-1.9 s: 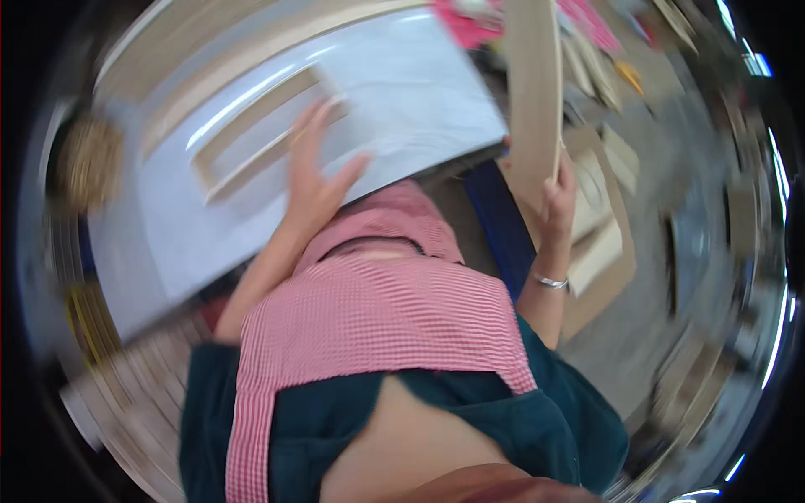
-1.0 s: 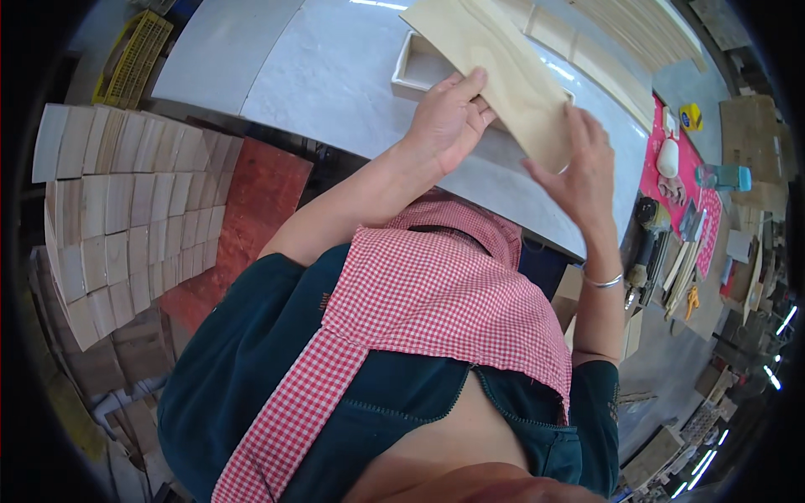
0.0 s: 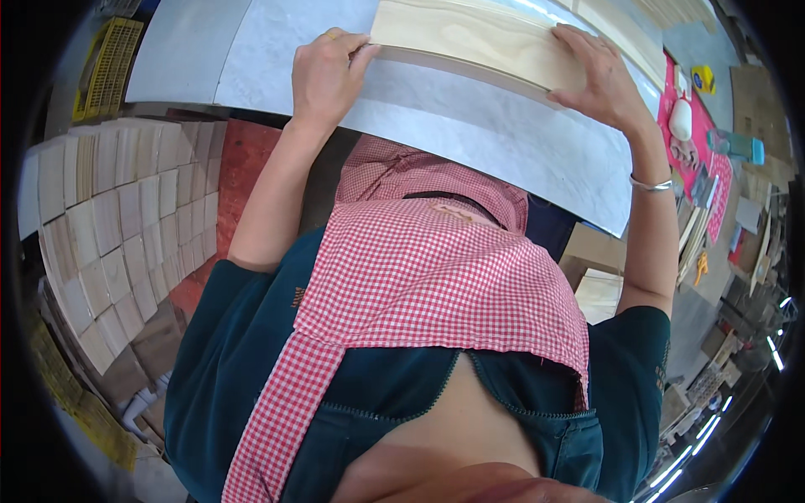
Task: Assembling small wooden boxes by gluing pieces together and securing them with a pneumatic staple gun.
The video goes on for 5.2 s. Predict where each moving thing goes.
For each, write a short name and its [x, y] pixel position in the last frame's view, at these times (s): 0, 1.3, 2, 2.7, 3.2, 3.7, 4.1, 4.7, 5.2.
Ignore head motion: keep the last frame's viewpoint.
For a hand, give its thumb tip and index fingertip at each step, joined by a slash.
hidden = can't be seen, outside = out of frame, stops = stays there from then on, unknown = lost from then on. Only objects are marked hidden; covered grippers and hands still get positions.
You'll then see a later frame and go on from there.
thin wooden base panel: [478, 38] [484, 44] [473, 62] [478, 63] [471, 58] [475, 60] stops
wooden box frame: [468, 65] [486, 70] hidden hidden hidden hidden hidden hidden hidden
left hand: [374, 49]/[368, 40] [361, 49]/[356, 40] [340, 76]/[336, 67] [513, 126]/[509, 88] [514, 118]/[510, 87] [512, 117]/[510, 85] [525, 122]/[517, 88] stops
right hand: [560, 87]/[556, 30] [569, 117]/[578, 101] [560, 133]/[561, 137] [569, 78]/[570, 75] [559, 73]/[559, 72] [565, 82]/[563, 79] [552, 131]/[556, 126] [551, 131]/[550, 129] [549, 134]/[549, 128]

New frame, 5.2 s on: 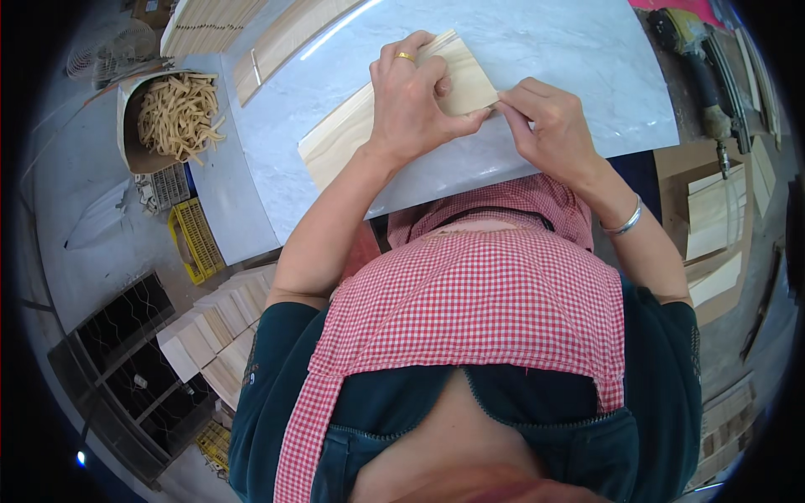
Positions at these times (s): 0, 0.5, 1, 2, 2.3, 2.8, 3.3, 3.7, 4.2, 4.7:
pneumatic staple gun: [699, 68] [699, 68] [699, 68] [699, 68] [699, 49] hidden [626, 154] [594, 111] [582, 100] [567, 58]
left hand: [479, 113]/[441, 95] [475, 115]/[437, 97] [473, 110]/[438, 93] [480, 102]/[447, 90] [497, 97]/[461, 83] [498, 116]/[464, 103] [498, 122]/[476, 92] [495, 122]/[477, 86] [490, 116]/[470, 80] [490, 113]/[468, 78]
right hand: [511, 107]/[505, 103] [492, 67]/[486, 50] [490, 67]/[483, 53] [597, 70]/[606, 50] [700, 80]/[714, 65] outside [602, 186]/[616, 171] [567, 153]/[581, 141] [554, 143]/[574, 141] [541, 101]/[562, 104]

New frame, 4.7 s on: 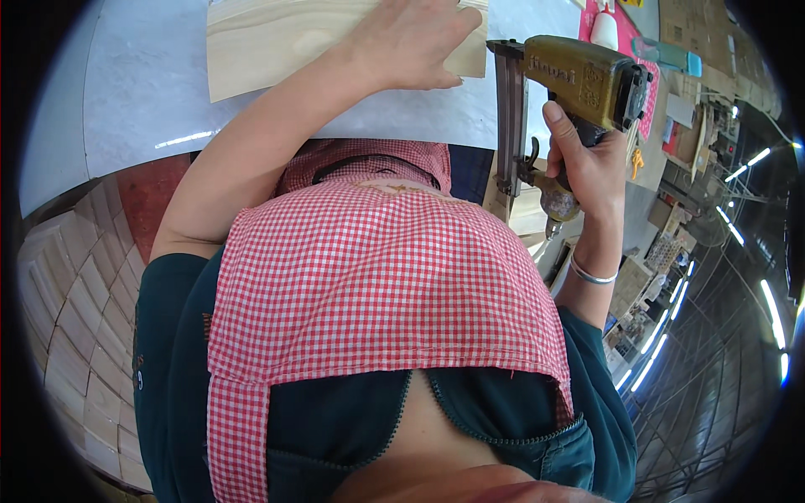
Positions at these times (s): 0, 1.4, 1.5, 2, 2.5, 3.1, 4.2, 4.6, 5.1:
thin wooden base panel: [340, 36] [348, 38] [349, 38] [362, 30] [424, 24] [420, 22] [455, 15] [439, 1] outside
wooden box frame: hidden hidden hidden hidden hidden hidden [450, 23] [432, 15] [426, 9]
pneumatic staple gun: [572, 96] [577, 39] [579, 38] [591, 115] [573, 128] [569, 121] [526, 114] [463, 100] [451, 90]
left hand: [453, 80]/[449, 39] [467, 76]/[460, 25] [466, 79]/[461, 23] [262, 89]/outside [385, 70]/outside [342, 64]/outside [339, 73]/[336, 9] [339, 87]/[346, 13] [346, 79]/outside
right hand: [547, 110]/[548, 117] [559, 51]/[562, 68] [558, 50]/[563, 68] [569, 121]/[568, 125] [545, 139]/[547, 145] [540, 134]/[543, 139] [501, 140]/[515, 124] [441, 139]/[457, 113] [433, 136]/[454, 111]

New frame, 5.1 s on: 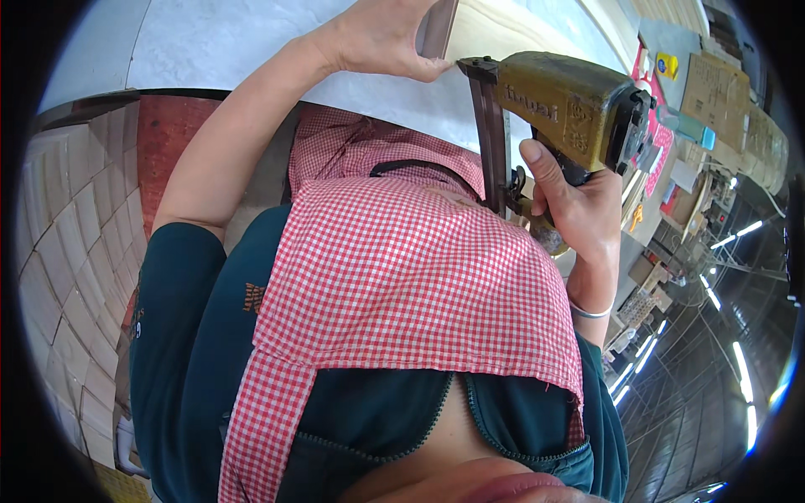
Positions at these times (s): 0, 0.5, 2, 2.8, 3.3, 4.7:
thin wooden base panel: [535, 33] [529, 51] [528, 49] [543, 69] [538, 71] outside
wooden box frame: [525, 43] [520, 54] [518, 52] [534, 69] [529, 71] outside
pneumatic staple gun: [560, 121] [571, 69] [582, 15] [639, 85] [636, 79] [633, 189]
left hand: [439, 78]/[458, 2] [483, 60]/outside [455, 71]/outside [507, 80]/[531, 49] [506, 83]/[528, 51] outside
right hand: [525, 152]/[538, 136] [541, 103]/[551, 99] [567, 43]/[573, 60] [622, 96]/[618, 114] [618, 90]/[618, 108] [552, 93]/[547, 68]

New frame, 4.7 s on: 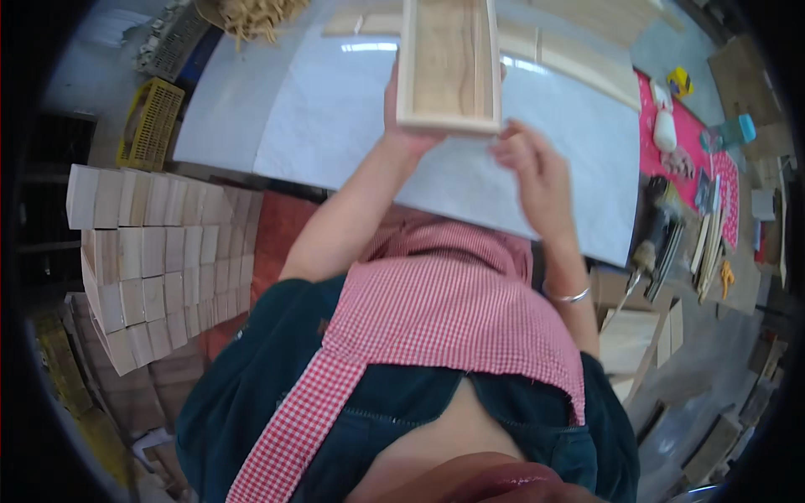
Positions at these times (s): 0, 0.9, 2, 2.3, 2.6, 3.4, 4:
thin wooden base panel: [447, 54] [223, 56] hidden hidden hidden hidden hidden
wooden box frame: [449, 57] [222, 63] hidden hidden hidden hidden hidden
grooved folding wooden strip: [518, 41] [518, 41] [518, 41] [518, 41] [504, 38] [534, 52] [487, 123]
left hand: [411, 46]/[468, 40] [239, 130]/[183, 96] [74, 335]/[63, 322] [60, 268]/[56, 280] [254, 95]/[233, 73] [370, 76]/[369, 74] [429, 109]/[434, 78]
right hand: [511, 146]/[513, 132] [437, 177]/[442, 125] [432, 182]/[434, 159] [542, 107]/[551, 84] [591, 94]/[594, 74] [617, 146]/[623, 141] [498, 154]/[512, 140]

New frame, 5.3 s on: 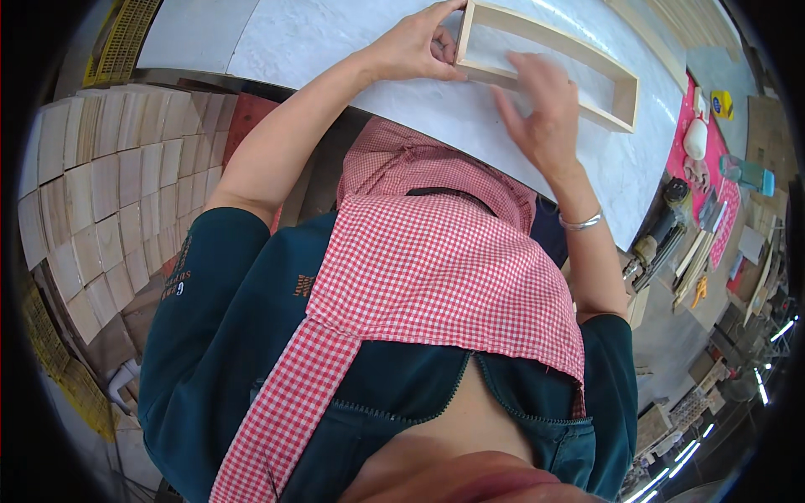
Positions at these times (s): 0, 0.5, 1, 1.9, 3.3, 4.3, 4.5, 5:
pneumatic staple gun: [664, 226] [664, 226] [674, 213] [695, 251] [586, 175] [576, 164] [577, 164] [595, 169]
grooved folding wooden strip: [548, 68] [545, 67] [548, 59] [582, 49] [587, 42] [590, 47] stops
left hand: [461, 79]/[467, 10] [455, 70]/[467, 15] [470, 79]/[466, 18] [523, 67]/[503, 23] [524, 50]/[512, 34] stops
right hand: [498, 85]/[510, 64] [463, 95]/[451, 61] [665, 212]/[681, 222] [661, 246]/[662, 243] [538, 192]/[569, 177] [525, 185]/[561, 166] [524, 186]/[562, 168] [539, 187]/[575, 177]

